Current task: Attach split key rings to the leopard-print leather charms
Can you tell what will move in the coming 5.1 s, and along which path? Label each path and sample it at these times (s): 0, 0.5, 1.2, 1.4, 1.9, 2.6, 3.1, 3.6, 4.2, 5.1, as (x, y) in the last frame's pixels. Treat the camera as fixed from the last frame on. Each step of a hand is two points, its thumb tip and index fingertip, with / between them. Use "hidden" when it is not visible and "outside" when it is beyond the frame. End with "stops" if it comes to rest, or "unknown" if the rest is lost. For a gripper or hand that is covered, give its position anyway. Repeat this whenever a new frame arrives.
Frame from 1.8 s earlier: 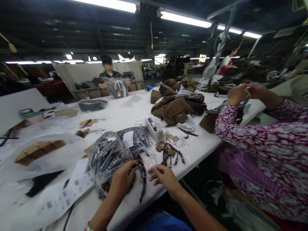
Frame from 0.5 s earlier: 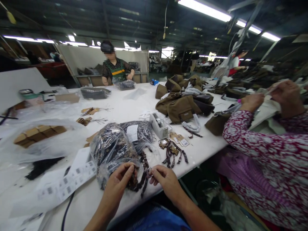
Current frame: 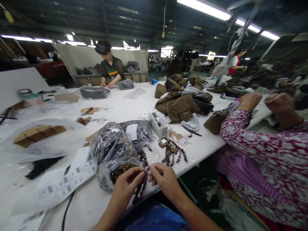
silver split key ring: (147, 170) (147, 169) (149, 173) (149, 174) (150, 180) (146, 173) (146, 177) (142, 175) (144, 176) (148, 177)
leopard-print flower charm: hidden hidden hidden hidden hidden hidden (134, 171) (137, 181) (136, 179) (144, 181)
left hand: (145, 174)/(145, 173) (143, 171)/(144, 170) (146, 178)/(148, 179) (148, 180)/(151, 178) (147, 184)/(149, 184) (140, 176)/(142, 168) (132, 175)/(134, 169) (137, 169)/(136, 164) (133, 167)/(132, 165) (144, 177)/(145, 175)
right hand: (150, 167)/(146, 172) (153, 166)/(145, 165) (151, 171)/(147, 175) (150, 173)/(146, 177) (149, 174)/(143, 176) (149, 177)/(145, 167) (147, 177)/(143, 168) (141, 173)/(138, 174) (145, 171)/(144, 178) (149, 169)/(148, 175)

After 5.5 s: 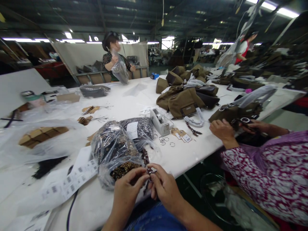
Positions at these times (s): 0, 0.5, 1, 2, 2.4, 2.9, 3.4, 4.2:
silver split key ring: (150, 173) (156, 169) (187, 141) hidden hidden hidden hidden hidden
braided leopard-print leather strap: (147, 187) (173, 157) (188, 139) (192, 137) stops
leopard-print flower charm: (150, 179) (172, 157) (186, 142) (193, 145) stops
silver split key ring: (172, 144) (172, 144) (172, 144) (172, 144) (172, 146) (149, 179) (149, 174) (144, 174)
leopard-print flower charm: hidden hidden (136, 181) (140, 177) (138, 178) (142, 174) (144, 167) (142, 186)
left hand: (147, 175)/(147, 172) (155, 169)/(154, 165) (131, 172)/(132, 166) (138, 185)/(143, 172) (136, 180)/(138, 172) (144, 180)/(142, 169) (136, 176)/(138, 174) (142, 176)/(144, 177)
right hand: (151, 174)/(147, 168) (155, 172)/(150, 162) (189, 145)/(187, 138) (172, 142)/(171, 140) (174, 143)/(173, 144) (149, 171)/(149, 174) (150, 167)/(150, 166) (149, 168)/(145, 168)

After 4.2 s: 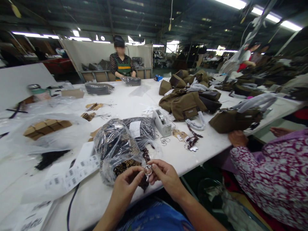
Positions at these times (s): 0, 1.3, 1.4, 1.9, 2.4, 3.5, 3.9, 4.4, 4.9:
silver split key ring: (148, 170) (152, 173) (152, 172) (160, 159) (167, 164) (164, 169) (162, 168) (189, 140) hidden
leopard-print flower charm: (144, 182) (149, 182) (151, 174) (168, 153) (176, 157) (168, 173) (180, 155) (190, 138) (192, 134)
braided leopard-print leather strap: (149, 174) (149, 174) (149, 174) (151, 172) (152, 170) (160, 177) (162, 176) (181, 150) (183, 144)
left hand: (145, 172)/(146, 174) (148, 175)/(148, 175) (149, 173)/(146, 172) (157, 162)/(156, 160) (150, 154)/(152, 157) (159, 170)/(160, 169) (160, 169)/(158, 167) (157, 161)/(159, 161) (152, 164)/(155, 162)
right hand: (152, 165)/(147, 165) (152, 169)/(153, 175) (154, 168)/(154, 174) (162, 163)/(158, 158) (168, 161)/(162, 154) (164, 162)/(161, 168) (163, 166)/(160, 165) (192, 137)/(187, 135) (163, 142)/(162, 141)

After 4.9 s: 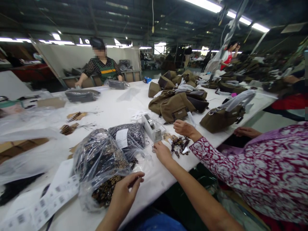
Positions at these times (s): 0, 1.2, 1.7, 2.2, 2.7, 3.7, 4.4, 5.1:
silver split key ring: hidden hidden hidden hidden hidden (172, 154) (172, 159) (170, 161)
leopard-print flower charm: (179, 142) (179, 142) (179, 142) (179, 142) (179, 142) (179, 142) (179, 142) (176, 156)
braided leopard-print leather strap: (174, 150) (174, 150) (174, 150) (174, 150) (174, 150) (165, 162) (164, 168) (161, 168)
silver split key ring: (154, 150) (156, 177) (162, 173) (168, 163) (174, 161) (176, 165) (176, 165) (179, 165)
braided leopard-print leather strap: hidden (144, 174) (144, 174) (150, 185) (161, 173) hidden hidden (143, 177)
left hand: (140, 179)/(143, 176) (144, 190)/(154, 184) (135, 177)/(140, 175) (150, 164)/(154, 167) (168, 148)/(171, 150) (160, 163)/(162, 165) (157, 167)/(161, 165) (169, 166)/(169, 159)
right hand: (154, 149)/(153, 148) (158, 173)/(157, 177) (162, 171)/(161, 173) (171, 161)/(170, 163) (176, 160)/(174, 160) (179, 164)/(177, 164) (178, 163)/(176, 164) (181, 158)/(178, 160)

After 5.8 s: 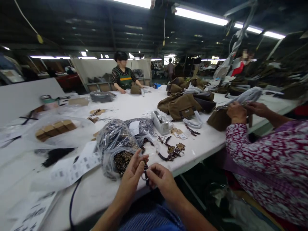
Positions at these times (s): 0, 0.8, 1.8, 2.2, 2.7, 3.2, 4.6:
silver split key ring: (145, 176) (149, 173) (160, 173) (155, 173) (152, 172) (153, 169) (152, 169)
braided leopard-print leather strap: (146, 173) (136, 178) (149, 150) stops
leopard-print flower charm: hidden hidden hidden hidden (132, 167) (139, 160) (149, 179)
left hand: (143, 160)/(141, 151) (130, 159)/(132, 157) (135, 176)/(138, 172) (129, 170)/(139, 171) (131, 165)/(136, 164) (140, 166)/(144, 162) (150, 172)/(151, 173)
right hand: (147, 170)/(147, 176) (151, 168)/(151, 174) (161, 169)/(161, 175) (158, 168)/(157, 174) (154, 168)/(154, 174) (154, 165)/(155, 170) (156, 166)/(155, 172)

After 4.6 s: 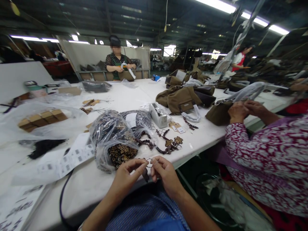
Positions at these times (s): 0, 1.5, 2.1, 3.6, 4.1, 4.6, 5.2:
silver split key ring: (149, 163) (151, 170) (154, 173) (157, 171) stops
braided leopard-print leather strap: (145, 143) (145, 143) (145, 143) (146, 172) (145, 166) (160, 199) (158, 173)
leopard-print flower charm: (145, 173) (147, 184) (154, 169) (161, 168) (153, 178) (156, 185) hidden
left hand: (146, 166)/(148, 167) (146, 175)/(148, 175) (152, 176)/(150, 178) (149, 178)/(152, 167) (133, 159)/(137, 158) (152, 177)/(156, 175) (156, 176)/(154, 172)
right hand: (153, 160)/(152, 166) (151, 164)/(151, 167) (156, 171)/(155, 173) (160, 168)/(156, 171) (158, 170)/(154, 169) (158, 165)/(156, 168) (160, 172)/(155, 169)

